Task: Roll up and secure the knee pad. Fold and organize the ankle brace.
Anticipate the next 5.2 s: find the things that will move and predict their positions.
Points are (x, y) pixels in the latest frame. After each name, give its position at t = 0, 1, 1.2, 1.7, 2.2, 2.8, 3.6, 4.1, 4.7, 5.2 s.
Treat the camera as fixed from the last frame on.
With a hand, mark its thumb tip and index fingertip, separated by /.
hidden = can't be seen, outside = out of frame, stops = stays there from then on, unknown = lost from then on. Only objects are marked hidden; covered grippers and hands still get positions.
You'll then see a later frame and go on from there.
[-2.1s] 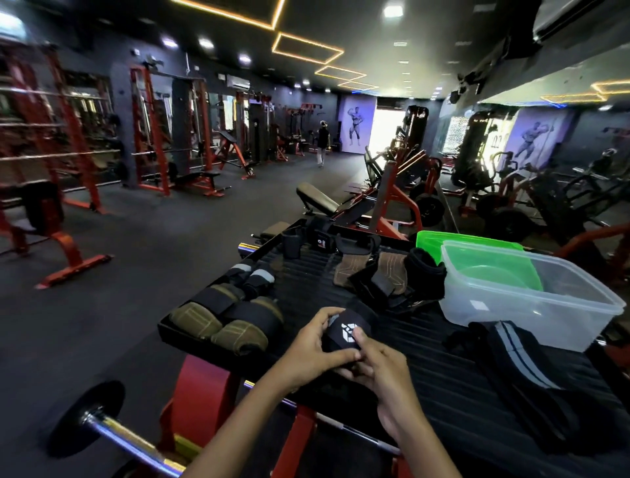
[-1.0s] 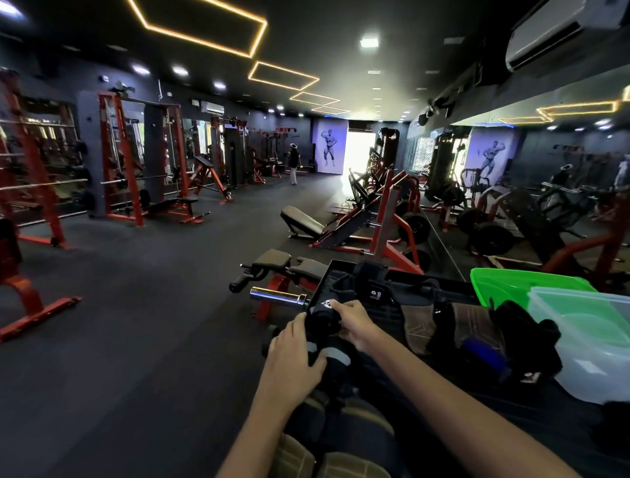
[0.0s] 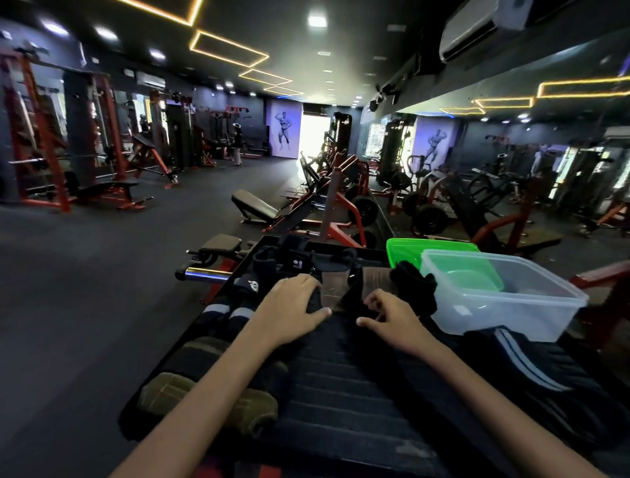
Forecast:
black wrap with grey stripes: (532, 375) (532, 375) (532, 375) (532, 375) (532, 375) (532, 375) (532, 375) (532, 375) (532, 375) (520, 367)
brown lifting grip with PROIRON label: (372, 289) (372, 289) (372, 289) (372, 289) (370, 293) (364, 283) (402, 340) (387, 336) (381, 328) (369, 315)
black padded ankle brace: (414, 289) (414, 289) (414, 289) (414, 289) (413, 303) (422, 284) (455, 318) (468, 325) (522, 333) (503, 333)
left hand: (333, 305)/(323, 282) (329, 283)/(321, 259) (328, 287)/(327, 270) (329, 297)/(324, 283) (354, 306)/(345, 308) (329, 308)/(333, 303) (384, 345)/(384, 325) (362, 349)/(353, 336) (361, 315)/(344, 301) (374, 347)/(348, 286)
right hand: (355, 321)/(365, 308) (352, 267)/(351, 260) (343, 272)/(343, 251) (345, 233)/(353, 232) (380, 291)/(386, 277) (405, 310)/(397, 301) (454, 319)/(482, 337) (480, 310)/(497, 320) (554, 307)/(573, 324) (531, 312)/(550, 328)

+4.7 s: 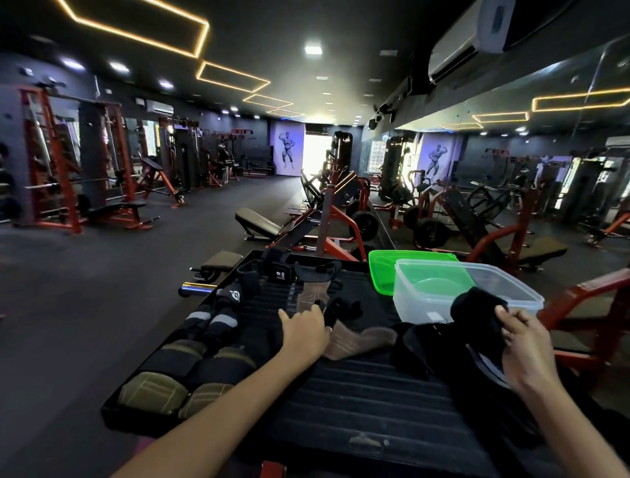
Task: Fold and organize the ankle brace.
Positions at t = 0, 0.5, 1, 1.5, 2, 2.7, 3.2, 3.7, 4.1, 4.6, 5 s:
black wrap with grey stripes: (492, 379) (488, 373) (484, 366) (481, 359) (472, 356) (382, 326) (330, 343) (345, 330) (356, 339) (362, 341) (355, 333)
brown lifting grip with PROIRON label: (345, 330) (336, 319) (357, 345) stops
black padded ankle brace: (465, 330) (445, 330) (396, 320) (361, 304) (386, 319) stops
left hand: (328, 319)/(315, 306) (341, 349)/(320, 293) (396, 368)/(386, 340) (351, 321)/(349, 310) (381, 324)/(378, 332) (395, 323)/(405, 316) (328, 327)/(340, 328) (313, 270)/(326, 272) (297, 282)/(288, 269) (302, 298)/(305, 283) (295, 263)/(300, 277)
right hand: (495, 306)/(506, 320) (472, 310)/(484, 324) (406, 295)/(408, 298) (474, 361)/(492, 353) (480, 375)/(503, 344) (405, 364)/(432, 321) (361, 407)/(360, 339) (373, 389)/(382, 393) (419, 437)/(409, 413) (447, 401)/(442, 394) (441, 377)/(445, 362)

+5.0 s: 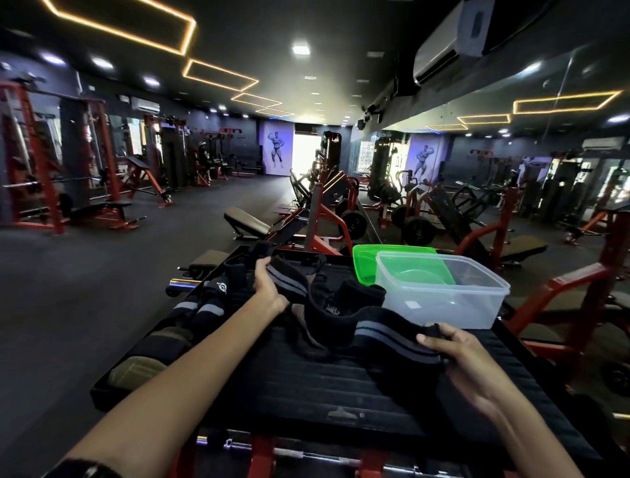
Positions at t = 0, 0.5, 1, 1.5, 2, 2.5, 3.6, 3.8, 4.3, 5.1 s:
black wrap with grey stripes: (340, 323) (319, 345) (317, 334) (319, 324) (319, 336) (322, 340) (308, 337) (302, 341) (296, 350) (296, 353)
left hand: (279, 254)/(284, 268) (304, 275)/(291, 279) (291, 280)/(297, 275) (330, 340)/(336, 342) (318, 379)/(317, 387) (330, 391)/(316, 396) (322, 389)/(314, 391) (318, 393)/(306, 399) (318, 359)/(301, 392) (297, 356)/(293, 392)
right hand: (409, 351)/(413, 338) (406, 401)/(391, 394) (380, 381)/(360, 377) (338, 399)/(332, 388) (324, 399)/(327, 394) (329, 389)/(332, 400) (321, 363)/(337, 399) (318, 367)/(333, 400) (325, 358)/(332, 402) (307, 376)/(325, 419)

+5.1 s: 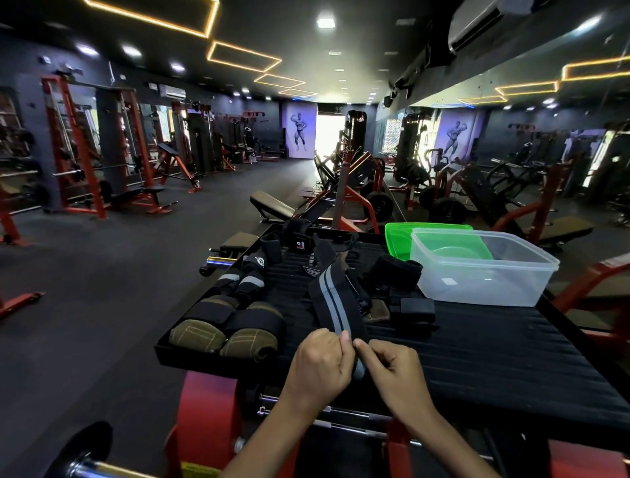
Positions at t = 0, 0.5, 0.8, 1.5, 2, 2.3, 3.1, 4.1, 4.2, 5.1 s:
black wrap with grey stripes: (341, 318) (344, 322) (345, 327) (342, 331) (346, 333) (348, 332) (349, 333) (357, 340) (355, 341) (350, 336)
left hand: (343, 320)/(338, 355) (349, 323)/(340, 366) (342, 332)/(333, 375) (338, 325)/(341, 362) (341, 321)/(344, 352) (341, 318)/(346, 357) (344, 322)/(346, 353) (369, 332)/(359, 356) (353, 329)/(351, 354) (338, 314)/(332, 342)
right hand: (351, 340)/(370, 380) (362, 336)/(375, 383) (356, 334)/(377, 384) (360, 328)/(380, 371) (357, 321)/(375, 362) (352, 322)/(368, 359) (352, 324)/(369, 358) (371, 327)/(366, 337) (367, 329)/(364, 336) (355, 320)/(360, 351)

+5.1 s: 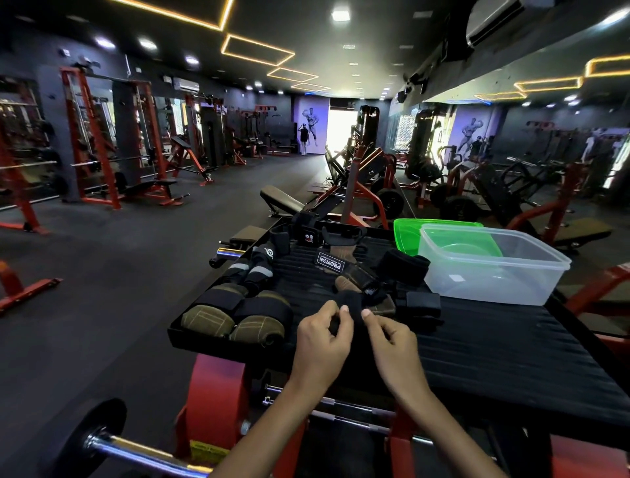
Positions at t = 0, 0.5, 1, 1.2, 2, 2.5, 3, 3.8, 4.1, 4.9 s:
black wrap with grey stripes: (355, 325) (358, 333) (353, 337) (353, 339) (362, 339) (357, 343) (355, 338) (365, 339) stops
left hand: (344, 303)/(337, 330) (347, 302)/(348, 324) (346, 297)/(344, 320) (349, 297)/(350, 321) (361, 311)/(355, 314) (352, 301)/(346, 327) (342, 299)/(349, 320) (390, 335)/(365, 325) (390, 339)/(375, 328) (378, 384)/(364, 309)
right hand: (361, 310)/(364, 340) (365, 315)/(366, 324) (356, 313)/(355, 321) (361, 312)/(364, 325) (370, 307)/(360, 318) (358, 313)/(355, 319) (356, 321)/(356, 317) (381, 294)/(383, 332) (376, 298)/(379, 326) (376, 332)/(375, 336)

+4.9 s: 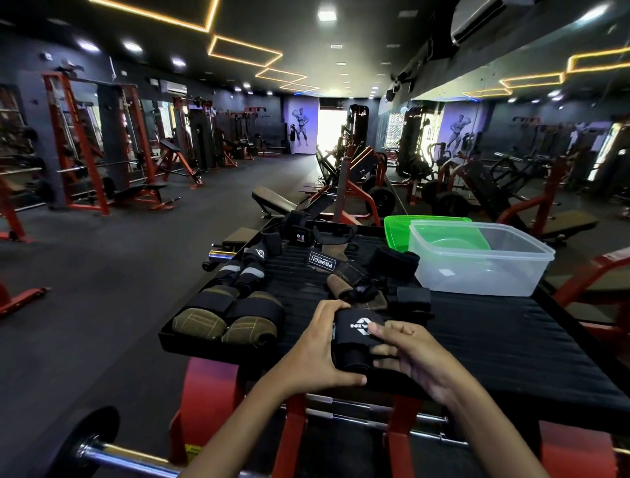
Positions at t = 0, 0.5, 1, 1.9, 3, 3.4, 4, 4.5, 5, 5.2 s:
black wrap with grey stripes: (356, 337) (365, 332) (358, 337) (365, 340) (372, 327) (377, 329) (362, 317) (300, 267) (262, 258) (260, 257)
left hand: (370, 379)/(354, 306) (379, 371)/(358, 305) (376, 375)/(351, 305) (394, 376)/(369, 292) (371, 302)/(373, 318) (383, 335)/(368, 296) (364, 323)/(350, 297) (278, 261)/(274, 235) (247, 263)/(245, 239) (252, 266)/(247, 242)
right hand: (366, 328)/(365, 332) (367, 320)/(363, 316) (364, 335)/(354, 325) (357, 343)/(354, 334) (366, 331)/(360, 330) (387, 319)/(370, 318) (355, 348)/(366, 307) (299, 266)/(308, 262) (266, 255)/(270, 259) (263, 254)/(271, 260)

